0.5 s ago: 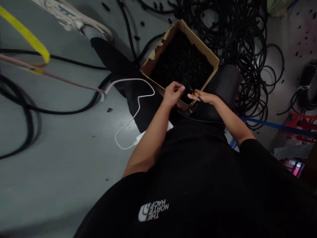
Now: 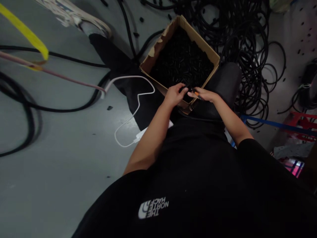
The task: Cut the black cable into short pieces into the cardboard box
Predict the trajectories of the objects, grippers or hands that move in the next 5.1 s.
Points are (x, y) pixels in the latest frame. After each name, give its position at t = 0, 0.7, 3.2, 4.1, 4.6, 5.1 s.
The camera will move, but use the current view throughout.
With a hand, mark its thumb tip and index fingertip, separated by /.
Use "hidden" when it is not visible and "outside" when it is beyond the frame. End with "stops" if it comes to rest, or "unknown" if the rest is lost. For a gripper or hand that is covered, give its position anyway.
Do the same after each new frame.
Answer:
orange-handled scissors: (195, 93) (196, 93) (191, 85) (191, 96) stops
long black cable: (184, 89) (184, 83) (172, 73) (180, 92) stops
left hand: (190, 86)/(185, 90) (188, 82)/(182, 88) (184, 71)/(176, 78) (186, 93)/(179, 92) (181, 92)/(178, 91) (179, 87)/(176, 92)
right hand: (183, 95)/(193, 96) (188, 95)/(194, 95) (183, 90)/(184, 79) (182, 101)/(185, 94) (179, 99)/(185, 95) (182, 99)/(183, 95)

